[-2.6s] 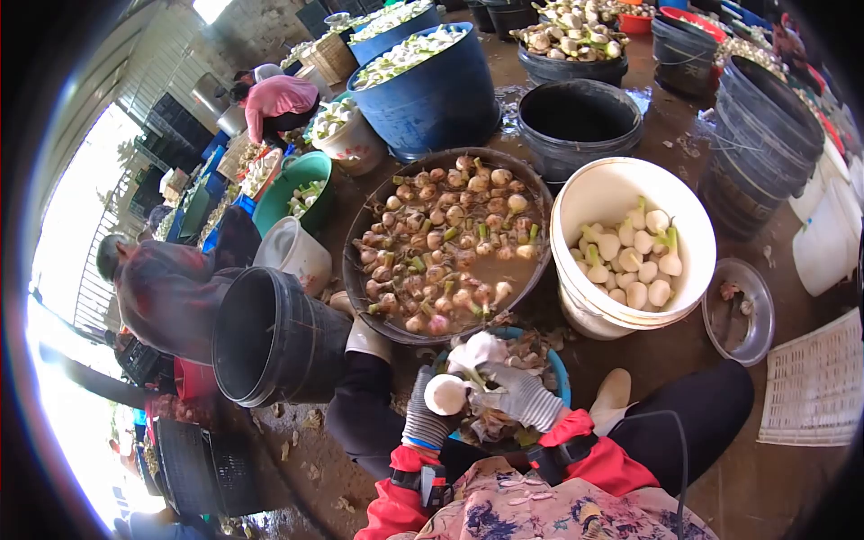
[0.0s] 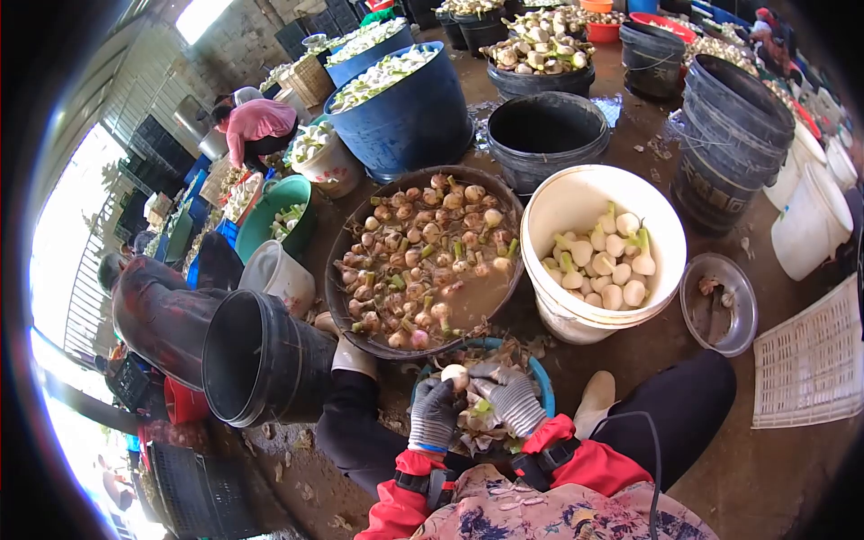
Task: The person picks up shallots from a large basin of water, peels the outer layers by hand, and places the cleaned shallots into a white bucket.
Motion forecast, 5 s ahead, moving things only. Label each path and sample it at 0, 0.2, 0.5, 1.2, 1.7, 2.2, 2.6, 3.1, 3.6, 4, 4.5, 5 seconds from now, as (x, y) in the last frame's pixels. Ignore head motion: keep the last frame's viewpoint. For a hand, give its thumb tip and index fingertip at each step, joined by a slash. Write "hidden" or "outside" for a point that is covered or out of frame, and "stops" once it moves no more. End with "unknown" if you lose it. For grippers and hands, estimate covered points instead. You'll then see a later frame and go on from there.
small shallot with thin green stem: (455, 377) (457, 379) (466, 390) (470, 389) (459, 386) (450, 372) (449, 388) (412, 399) (446, 401) (455, 398) (455, 377) (637, 231)
left hand: (453, 389)/(447, 376) (455, 389)/(451, 373) (479, 398)/(459, 372) (483, 399)/(465, 373) (467, 388)/(451, 370) (423, 369)/(439, 362) (435, 389)/(445, 375) (391, 393)/(401, 383) (440, 398)/(435, 387) (458, 403)/(447, 397) (447, 380)/(442, 367) (455, 298)/(456, 282)
right hand: (475, 385)/(470, 372) (475, 383)/(471, 374) (477, 381)/(476, 363) (480, 381)/(476, 365) (474, 380)/(469, 369) (467, 392)/(458, 383) (463, 401)/(454, 395) (499, 361)/(493, 356) (468, 389)/(465, 368) (470, 384)/(464, 365) (494, 365)/(491, 356) (474, 383)/(471, 377)

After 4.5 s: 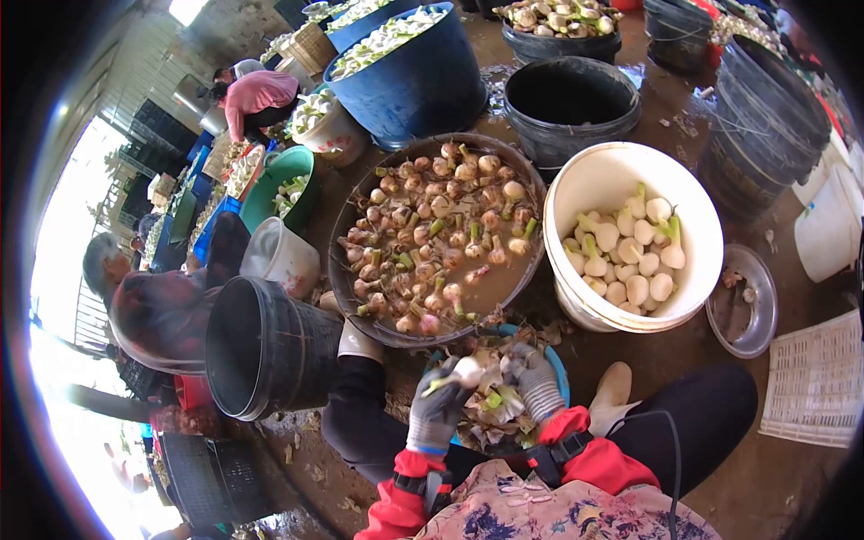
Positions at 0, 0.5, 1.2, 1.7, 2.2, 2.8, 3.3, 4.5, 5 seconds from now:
small shallot with thin green stem: (467, 371) (669, 220) hidden hidden hidden hidden hidden hidden hidden
shallot with long green stem: (452, 292) (464, 310) (486, 346) (498, 379) (476, 381) (455, 383) (433, 396) (451, 376) (675, 279)
left hand: (458, 384)/(453, 368) (468, 283)/(469, 265) (482, 352)/(474, 339) (507, 395)/(489, 367) (472, 389)/(475, 368) (431, 372)/(450, 365) (415, 391)/(419, 380) (441, 380)/(436, 362) (503, 247)/(502, 244)
right hand: (509, 361)/(506, 350) (487, 379)/(484, 372) (493, 357)/(499, 333) (510, 367)/(507, 349) (494, 373)/(487, 363) (485, 391)/(478, 376) (501, 387)/(492, 371) (519, 362)/(515, 349) (498, 378)/(491, 368)

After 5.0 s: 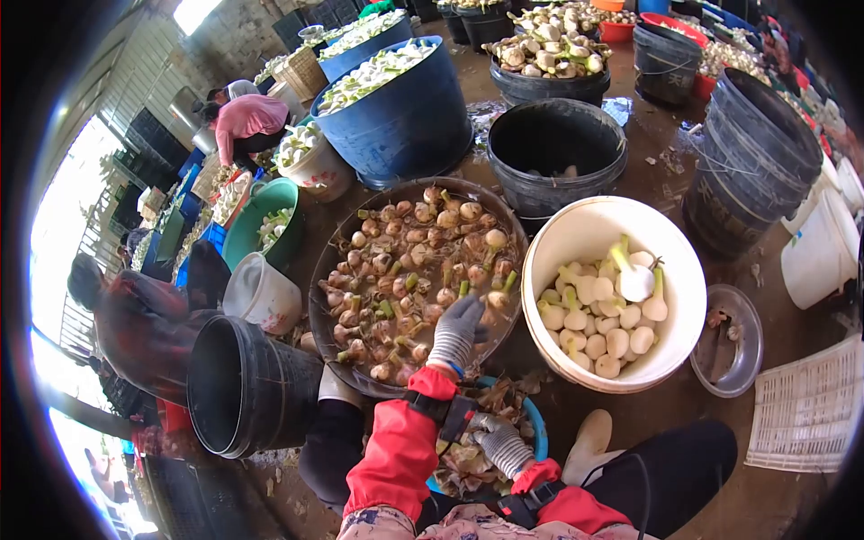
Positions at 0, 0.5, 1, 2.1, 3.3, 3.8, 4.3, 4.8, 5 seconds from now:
small shallot with short stem: hidden (468, 361) (450, 446) (449, 445) (439, 461) (442, 446) (405, 438) (327, 421) (197, 369)
left hand: (480, 307)/(479, 302) (472, 369)/(473, 351) (465, 453)/(445, 420) (459, 449)/(442, 428) (443, 466)/(441, 440) (438, 446)/(437, 430) (397, 433)/(408, 427) (315, 420)/(324, 414) (224, 385)/(233, 367)
right hand: (475, 432)/(468, 422) (489, 406)/(483, 400) (460, 435)/(464, 414) (463, 432)/(463, 415) (454, 452)/(448, 436) (461, 442)/(455, 424) (495, 421)/(487, 400) (462, 451)/(454, 440) (468, 446)/(457, 434)

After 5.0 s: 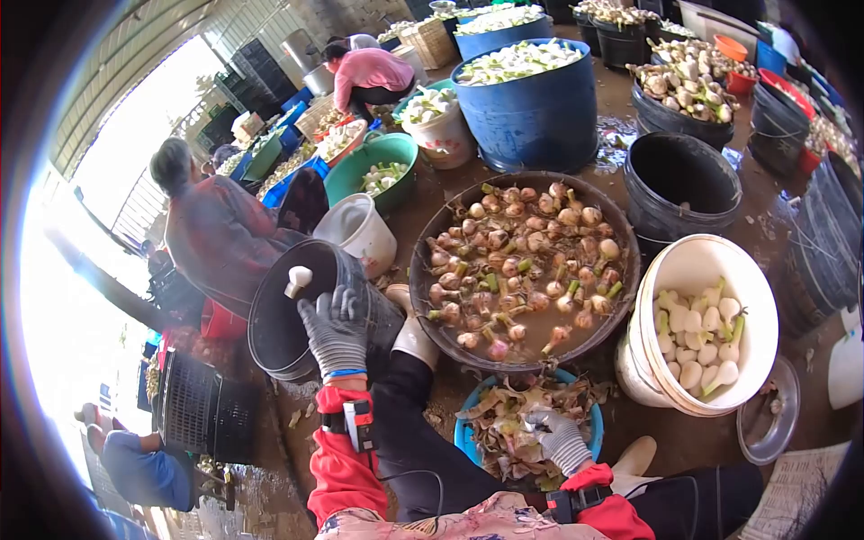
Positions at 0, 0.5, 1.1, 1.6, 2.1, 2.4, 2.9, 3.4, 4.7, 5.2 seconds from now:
large pink-skinned shallot: (498, 350) (507, 375) (520, 411) (533, 429) (528, 429) (526, 417) (516, 420) (505, 419) (529, 441) (484, 419)
left hand: (325, 302)/(341, 288) (521, 355)/(513, 343) (531, 426)/(520, 382) (542, 439)/(536, 404) (538, 443)/(531, 413) (520, 428)/(523, 403) (494, 402)/(512, 400) (498, 364)/(506, 369) (538, 462)/(528, 410) (466, 410)/(489, 403)
right hand: (536, 432)/(530, 418) (539, 417)/(535, 416) (546, 409)/(544, 404) (551, 420)/(553, 399) (545, 421)/(551, 397) (555, 420)/(553, 397) (529, 429)/(528, 421) (517, 444)/(515, 433) (542, 424)/(544, 400) (581, 406)/(571, 393)

